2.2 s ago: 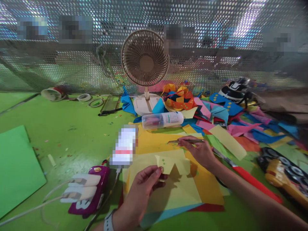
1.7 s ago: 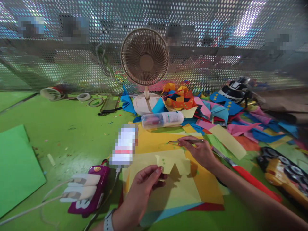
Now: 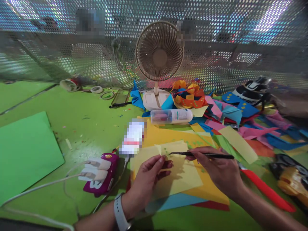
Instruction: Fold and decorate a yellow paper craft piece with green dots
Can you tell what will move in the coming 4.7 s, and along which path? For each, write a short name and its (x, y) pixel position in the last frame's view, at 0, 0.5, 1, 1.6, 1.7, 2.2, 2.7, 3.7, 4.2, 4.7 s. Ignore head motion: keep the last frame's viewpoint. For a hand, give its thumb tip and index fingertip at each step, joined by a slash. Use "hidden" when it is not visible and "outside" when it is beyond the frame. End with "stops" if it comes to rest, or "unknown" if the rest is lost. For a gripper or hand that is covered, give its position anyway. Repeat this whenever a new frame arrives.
small pale yellow paper piece with green dots: (172, 155) (172, 156) (173, 156) (179, 161) (180, 163) (180, 166) (180, 167) (179, 167) (180, 168) (182, 168)
metal tweezers: (202, 155) (202, 157) (202, 159) (197, 150) (197, 148) (197, 151) (197, 151) (199, 152) (196, 154) (225, 144)
left hand: (165, 160)/(165, 159) (166, 160)/(166, 160) (167, 160)/(166, 160) (169, 164)/(169, 163) (169, 165)/(169, 163) (172, 168)/(170, 167) (173, 169)/(170, 168) (172, 169)/(170, 172) stops
right hand: (195, 154)/(191, 153) (194, 157)/(189, 156) (194, 158)/(188, 158) (186, 152)/(182, 144) (184, 154)/(182, 144) (186, 156)/(181, 144) (185, 157)/(181, 145) (188, 153)/(186, 148) (187, 158)/(184, 155) (211, 142)/(212, 141)

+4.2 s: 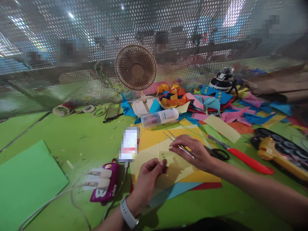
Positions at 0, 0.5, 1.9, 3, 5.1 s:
small pale yellow paper piece with green dots: (172, 160) (174, 160) (161, 161) (145, 151) (153, 154)
metal tweezers: (180, 145) (198, 130) (184, 151) (183, 152) (184, 164)
yellow hot glue gun: (273, 152) (273, 152) (273, 152) (273, 152) (188, 162)
left hand: (165, 163)/(165, 167) (164, 163)/(164, 166) (150, 156)/(155, 155) (152, 154)/(149, 151) (161, 159)/(162, 160)
right hand: (174, 150)/(171, 148) (188, 132)/(188, 131) (171, 156)/(170, 151) (186, 157)/(177, 158) (184, 176)/(184, 164)

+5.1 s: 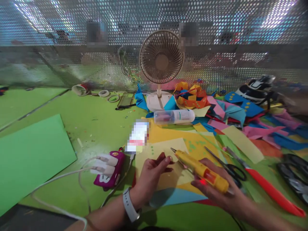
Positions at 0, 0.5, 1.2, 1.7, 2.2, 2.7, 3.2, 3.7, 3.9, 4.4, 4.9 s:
small pale yellow paper piece with green dots: (163, 153) (163, 152) (163, 152) (163, 153) (163, 153) (163, 152) (162, 149) (170, 161) (173, 162) (174, 163) (170, 162)
yellow hot glue gun: (202, 171) (199, 168) (198, 169) (198, 168) (198, 169) (274, 169) (294, 181) (301, 187) stops
large pale yellow paper sheet: (165, 167) (165, 167) (165, 167) (165, 167) (165, 167) (165, 167) (165, 167) (165, 167) (165, 167) (168, 173) (171, 177)
left hand: (171, 160)/(171, 161) (171, 160)/(172, 161) (172, 160)/(173, 160) (173, 161)/(174, 160) (172, 160)/(173, 161) (171, 158)/(170, 159) (170, 157)/(167, 155) (174, 167)/(171, 171) (178, 172)/(175, 177) (179, 172)/(176, 176) (175, 169)/(172, 169)
right hand: (195, 185)/(194, 171) (193, 179)/(195, 175) (191, 178)/(197, 178) (191, 179)/(199, 181) (198, 179)/(198, 175) (276, 179)/(278, 171) (301, 194)/(307, 186) (214, 181)/(210, 171) (194, 153)/(191, 148) (188, 152)/(192, 155) (198, 171)/(204, 170)

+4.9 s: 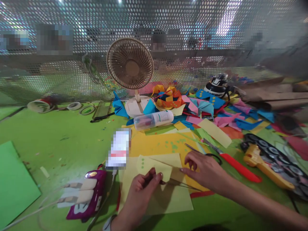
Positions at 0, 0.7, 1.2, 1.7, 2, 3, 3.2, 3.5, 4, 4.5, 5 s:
small pale yellow paper piece with green dots: (154, 169) (141, 157) (149, 165) (149, 164) stops
metal tweezers: (180, 184) (192, 164) (191, 148) (184, 144) (182, 145) stops
left hand: (160, 175)/(157, 175) (149, 163)/(144, 160) (155, 171)/(153, 173) (157, 169)/(154, 172) (158, 169)/(154, 171) (158, 169)/(154, 173) (159, 169)/(154, 171) (158, 169)/(154, 170) stops
right hand: (183, 171)/(188, 168) (197, 163)/(195, 164) (181, 148)/(180, 154) (176, 145)/(174, 145) (174, 146)/(172, 146) (175, 146)/(171, 142) (176, 146)/(171, 142) (175, 147)/(169, 143) (176, 148)/(171, 144) stops

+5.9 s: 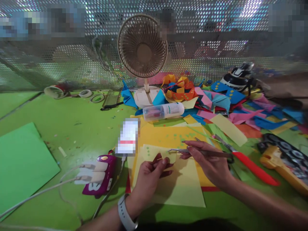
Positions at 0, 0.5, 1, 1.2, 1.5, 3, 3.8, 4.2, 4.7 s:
left hand: (169, 160)/(169, 163) (170, 161)/(171, 164) (168, 161)/(170, 164) (169, 162)/(170, 165) (169, 163)/(169, 166) (164, 159)/(160, 158) (167, 162)/(164, 160) stops
right hand: (190, 151)/(186, 142) (189, 153)/(184, 146) (191, 153)/(187, 148) (190, 154)/(185, 150) (191, 154)/(187, 149) (190, 156)/(186, 154) (191, 147)/(187, 148) stops

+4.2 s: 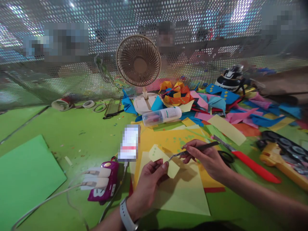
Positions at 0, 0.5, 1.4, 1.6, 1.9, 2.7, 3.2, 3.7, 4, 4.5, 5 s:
small pale yellow paper piece with green dots: (164, 160) (164, 160) (163, 158) (162, 158) (160, 159) (159, 146) (159, 148) (159, 149) (160, 149) stops
metal tweezers: (194, 150) (194, 150) (199, 152) (198, 150) (195, 163) (194, 133) (191, 140) (191, 140) (192, 139) (188, 141) (193, 138)
left hand: (167, 166)/(165, 163) (167, 165)/(165, 164) (168, 165)/(165, 164) (166, 163)/(164, 164) (166, 165)/(164, 164) (160, 144)/(162, 142) (164, 150)/(164, 144) (165, 153)/(164, 148) (166, 153)/(164, 148) (167, 153)/(165, 147) (168, 154)/(167, 150)
right hand: (188, 148)/(185, 150) (189, 148)/(186, 149) (189, 152)/(187, 152) (190, 150)/(184, 146) (178, 162)/(175, 156) (188, 134)/(178, 124) (182, 144)/(178, 136) (185, 144)/(181, 137) (187, 139)/(183, 138) (184, 149)/(180, 139) (185, 140)/(183, 134)

